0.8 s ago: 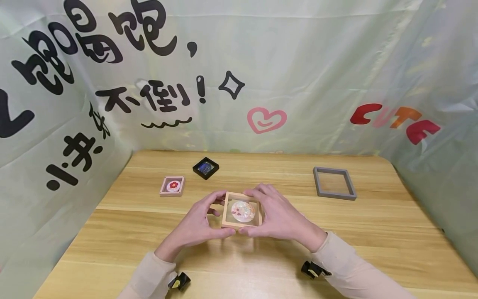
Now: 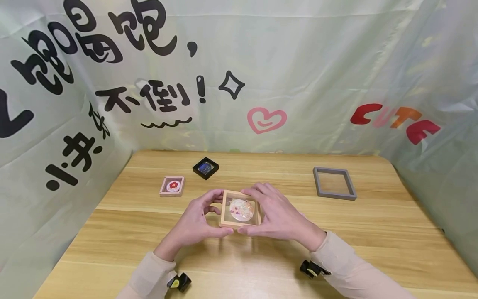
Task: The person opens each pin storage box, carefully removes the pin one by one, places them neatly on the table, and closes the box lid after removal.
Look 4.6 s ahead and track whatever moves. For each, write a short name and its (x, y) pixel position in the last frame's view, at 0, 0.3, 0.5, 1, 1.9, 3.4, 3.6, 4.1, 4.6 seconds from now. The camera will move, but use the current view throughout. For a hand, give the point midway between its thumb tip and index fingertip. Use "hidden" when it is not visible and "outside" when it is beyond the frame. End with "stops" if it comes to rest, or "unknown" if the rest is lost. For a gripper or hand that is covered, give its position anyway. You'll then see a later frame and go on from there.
right hand: (243, 212) (243, 212) (244, 213) (244, 214) (248, 202) (254, 185) (253, 183) (259, 177) (269, 178)

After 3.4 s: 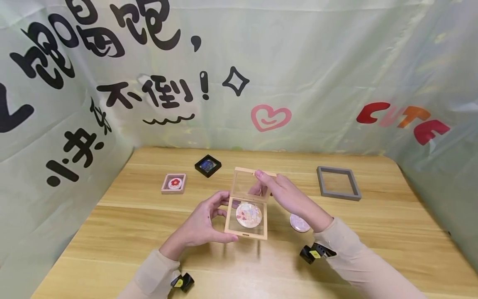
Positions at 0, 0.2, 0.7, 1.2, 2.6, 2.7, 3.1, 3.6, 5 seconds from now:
peach hinged display box: (248, 208) (247, 207) (244, 201) (244, 199) (243, 197) stops
round cream pin with red markings: (249, 214) (248, 212) (244, 207) (243, 206) (242, 204) (242, 204) (242, 204) (242, 204) (249, 202)
left hand: (241, 217) (240, 215) (237, 211) (236, 209) stops
right hand: (257, 184) (256, 182) (263, 176) (273, 178) (242, 206) (242, 206) (241, 207) (240, 207) (246, 203)

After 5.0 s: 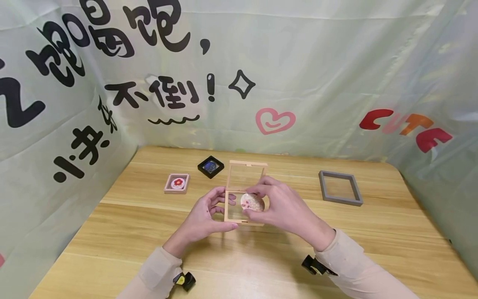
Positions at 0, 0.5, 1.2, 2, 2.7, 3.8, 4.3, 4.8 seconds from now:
round cream pin with red markings: (252, 203) (259, 202) (269, 201) (277, 203) (277, 212) (277, 219) stops
right hand: (250, 204) (257, 202) (266, 202) (275, 203) (277, 213) (277, 221) stops

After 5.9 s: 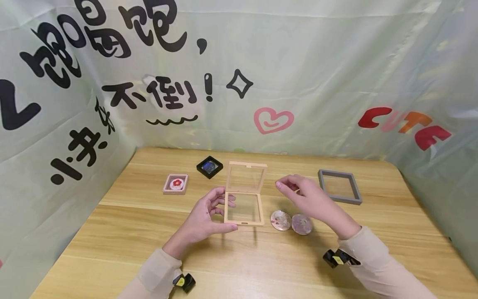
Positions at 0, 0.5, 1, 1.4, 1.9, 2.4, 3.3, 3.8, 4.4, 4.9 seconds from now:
peach hinged display box: (245, 199) (248, 201) (249, 204) (250, 205) (247, 208) (247, 210) (244, 206) (245, 205) (244, 202) (246, 199)
left hand: (238, 208) (241, 212) (242, 214) (243, 215) (242, 214) (240, 211) (239, 209) (238, 207) (237, 200) (238, 198)
right hand: (281, 186) (275, 178) (273, 176) (270, 180) (268, 186) (263, 199) (259, 207) (260, 209) (260, 204) (262, 199)

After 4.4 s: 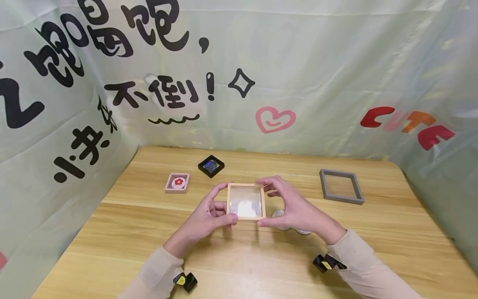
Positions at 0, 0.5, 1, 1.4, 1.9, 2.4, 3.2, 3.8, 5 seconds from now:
peach hinged display box: (246, 201) (248, 198) (250, 198) (253, 199) (259, 200) (262, 197) (271, 190) (285, 183) (306, 183)
left hand: (238, 199) (239, 197) (241, 197) (245, 198) (252, 197) (254, 195) (252, 199) (249, 202) (247, 204)
right hand: (261, 203) (263, 199) (265, 199) (262, 200) (259, 201) (262, 199) (271, 192) (286, 184) (307, 184)

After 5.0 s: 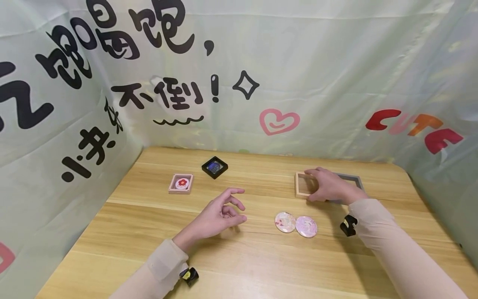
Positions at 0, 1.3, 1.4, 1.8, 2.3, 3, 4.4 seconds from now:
left hand: (250, 206) (249, 208) (248, 208) (243, 204) (229, 192) (215, 174) (212, 172)
right hand: (310, 186) (314, 188) (314, 188) (306, 182) (273, 177) (246, 176) (227, 171)

